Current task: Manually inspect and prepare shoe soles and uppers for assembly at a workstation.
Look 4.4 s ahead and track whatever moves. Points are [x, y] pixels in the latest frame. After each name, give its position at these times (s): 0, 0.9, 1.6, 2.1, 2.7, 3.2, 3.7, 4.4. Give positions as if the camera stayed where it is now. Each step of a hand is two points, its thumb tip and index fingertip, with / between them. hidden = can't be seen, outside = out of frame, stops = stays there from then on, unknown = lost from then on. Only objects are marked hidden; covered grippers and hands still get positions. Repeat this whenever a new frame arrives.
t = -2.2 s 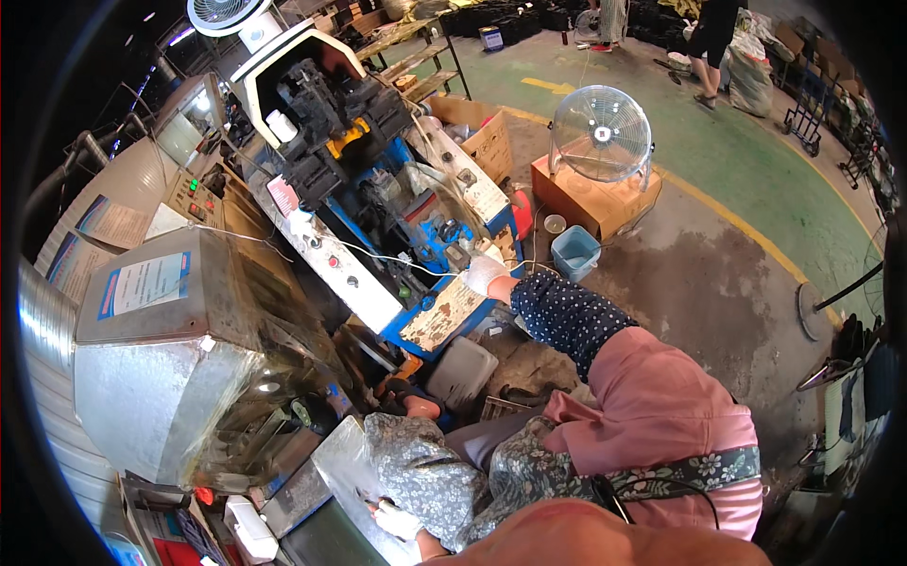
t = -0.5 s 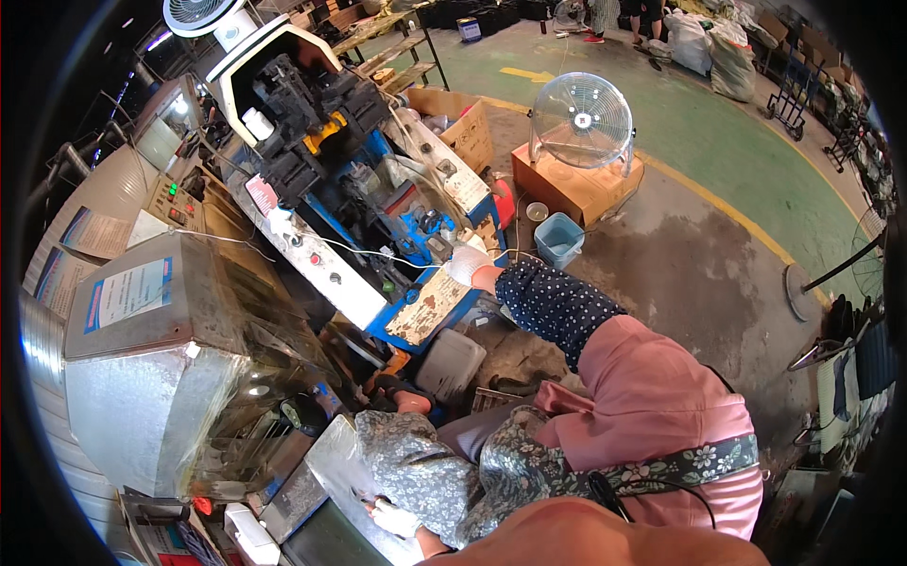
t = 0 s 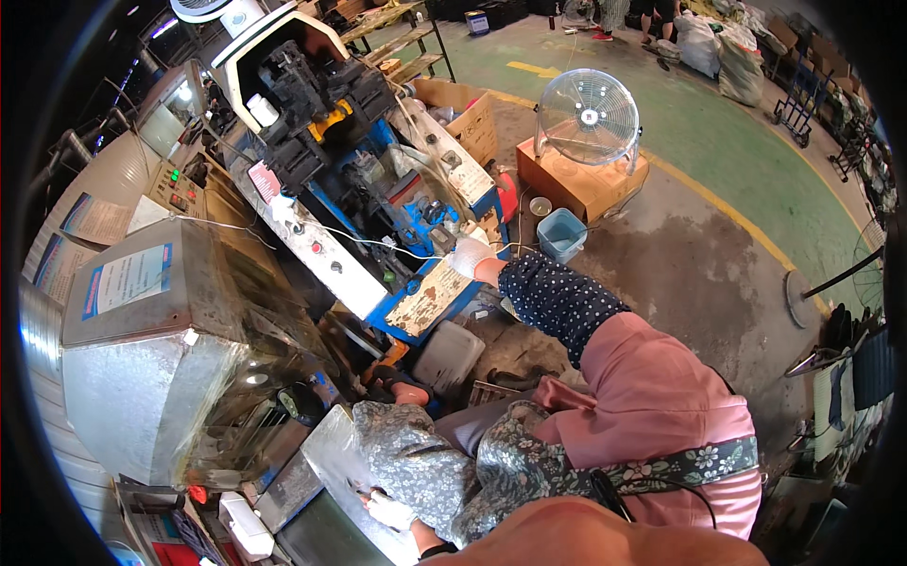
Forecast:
black shoe with white insole: hidden hidden outside outside outside [442, 477] [443, 464] [427, 467]
left hand: [373, 492]/[371, 491] [376, 494]/[373, 492] outside outside [372, 525]/[322, 515] [364, 475]/[369, 447] [363, 463]/[370, 442] [376, 466]/[351, 455]
right hand: [448, 257]/[461, 259] [448, 258]/[460, 257] [472, 227]/[471, 218] [503, 295]/[501, 285] [356, 420]/[340, 402] [407, 477]/[377, 470] [415, 467]/[377, 463] [430, 446]/[439, 437]

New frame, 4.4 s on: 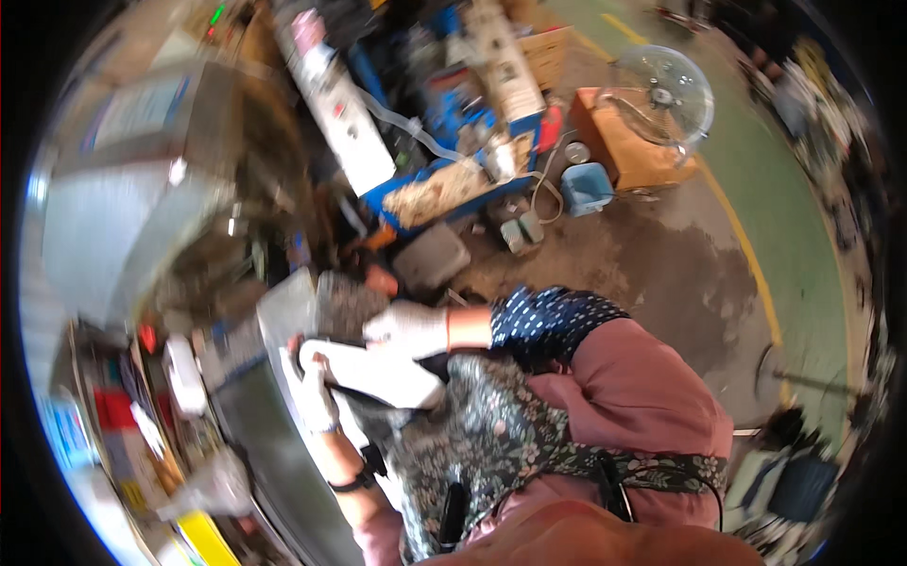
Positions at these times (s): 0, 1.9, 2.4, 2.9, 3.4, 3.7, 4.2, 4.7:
black shoe with white insole: [368, 376] [368, 404] [380, 398] [381, 398] [379, 390] [382, 391] [437, 353] [250, 289]
left hand: [319, 359]/[299, 339] [295, 378]/[314, 353] [323, 366]/[323, 348] [350, 364]/[324, 341] [372, 354]/[339, 324] [372, 348]/[340, 326] [320, 355]/[302, 350] [337, 368]/[321, 362]
right hand: [378, 355]/[391, 348] [396, 396]/[386, 366] [313, 358]/[318, 367] [335, 362]/[317, 359] [365, 338]/[340, 321] [365, 331]/[351, 318] [484, 291]/[471, 310] [278, 250]/[270, 251]

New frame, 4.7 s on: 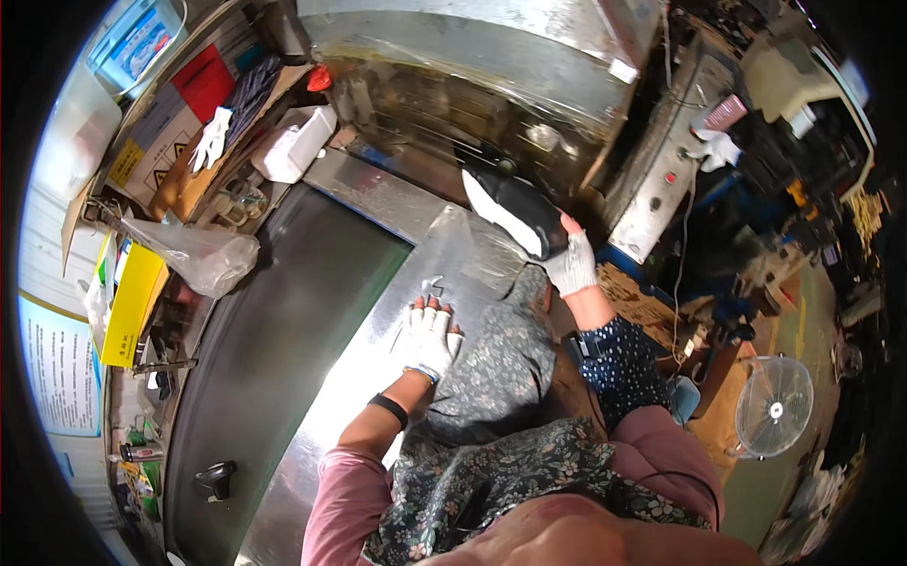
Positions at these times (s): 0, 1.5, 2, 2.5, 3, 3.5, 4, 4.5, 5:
black shoe with white insole: [215, 480] [215, 480] [215, 480] [215, 480] [215, 480] [215, 467] [290, 432] [563, 506] [579, 490]
left hand: [455, 330]/[445, 307] outside outside outside [253, 442]/[229, 441] [237, 457]/[214, 481] [296, 452]/[301, 441] [482, 396]/[452, 337] [499, 394]/[497, 325]
right hand: [559, 216]/[546, 202] [509, 384]/[502, 376] [506, 383]/[498, 375] [516, 376]/[510, 369] [513, 376]/[509, 365] [515, 378]/[511, 367] [496, 386]/[495, 376] [496, 414]/[484, 381] [523, 382]/[528, 374]

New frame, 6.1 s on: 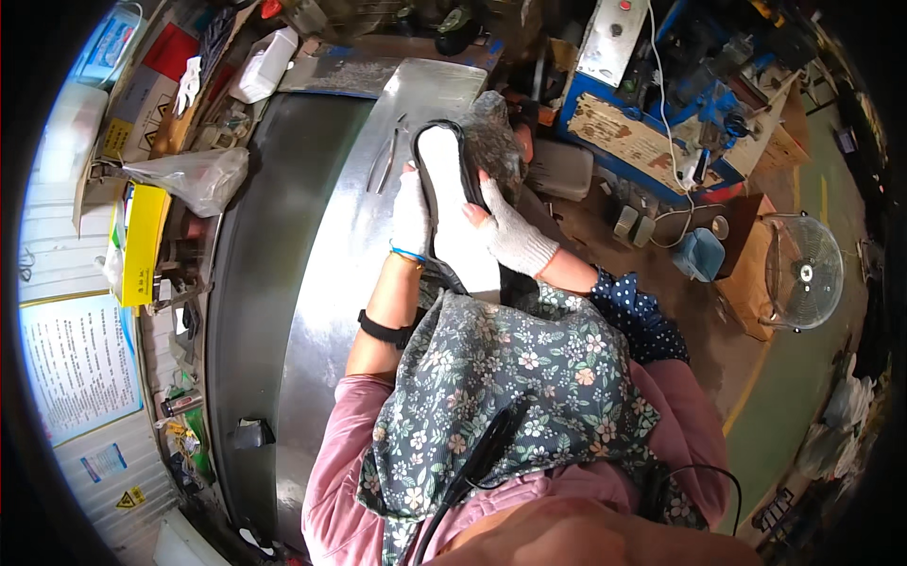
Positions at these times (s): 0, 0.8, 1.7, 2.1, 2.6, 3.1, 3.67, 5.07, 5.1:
black shoe with white insole: [453, 209] [467, 214] [478, 211] [476, 218] [549, 245] [374, 42] [385, 15] hidden hidden
left hand: [418, 162]/[426, 154] [408, 170]/[423, 153] [461, 163]/[457, 139] [488, 179]/[463, 137] [427, 168]/[415, 152] [409, 190]/[393, 174] [404, 184]/[387, 168] [286, 291]/[274, 290] [285, 290]/[274, 289]
right hand: [463, 209]/[480, 168] [462, 219]/[490, 173] [473, 139]/[450, 142] [475, 166]/[458, 143] [615, 212]/[583, 215] [382, 40]/[386, 30] [448, 237]/[436, 230] [434, 245]/[435, 237] [434, 246]/[435, 237]

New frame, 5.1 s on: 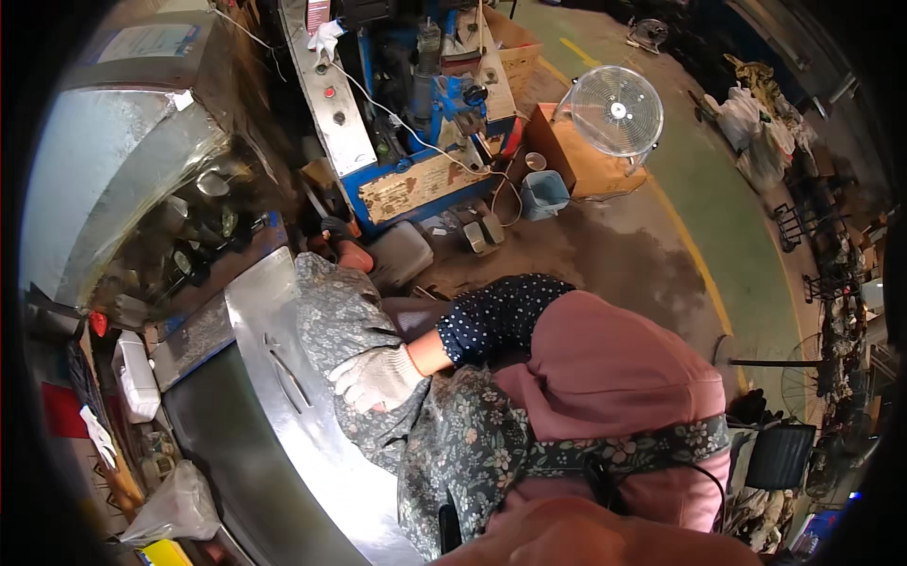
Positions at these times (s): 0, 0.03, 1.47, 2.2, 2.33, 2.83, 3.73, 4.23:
black shoe with white insole: hidden hidden [333, 383] [351, 389] [350, 388] [372, 385] [358, 385] [356, 388]
left hand: [323, 535]/[315, 542] [321, 535]/[313, 542] [361, 417]/[308, 399] [328, 360]/[279, 357] [326, 358]/[282, 349] [330, 361]/[293, 347] [307, 381]/[309, 379] [346, 404]/[334, 407]
right hand: [376, 411]/[370, 405] [376, 411]/[370, 406] [290, 358]/[282, 344] [318, 361]/[296, 356] [311, 352]/[295, 345] [360, 306]/[359, 329] [362, 384]/[342, 339] [365, 387]/[348, 338]

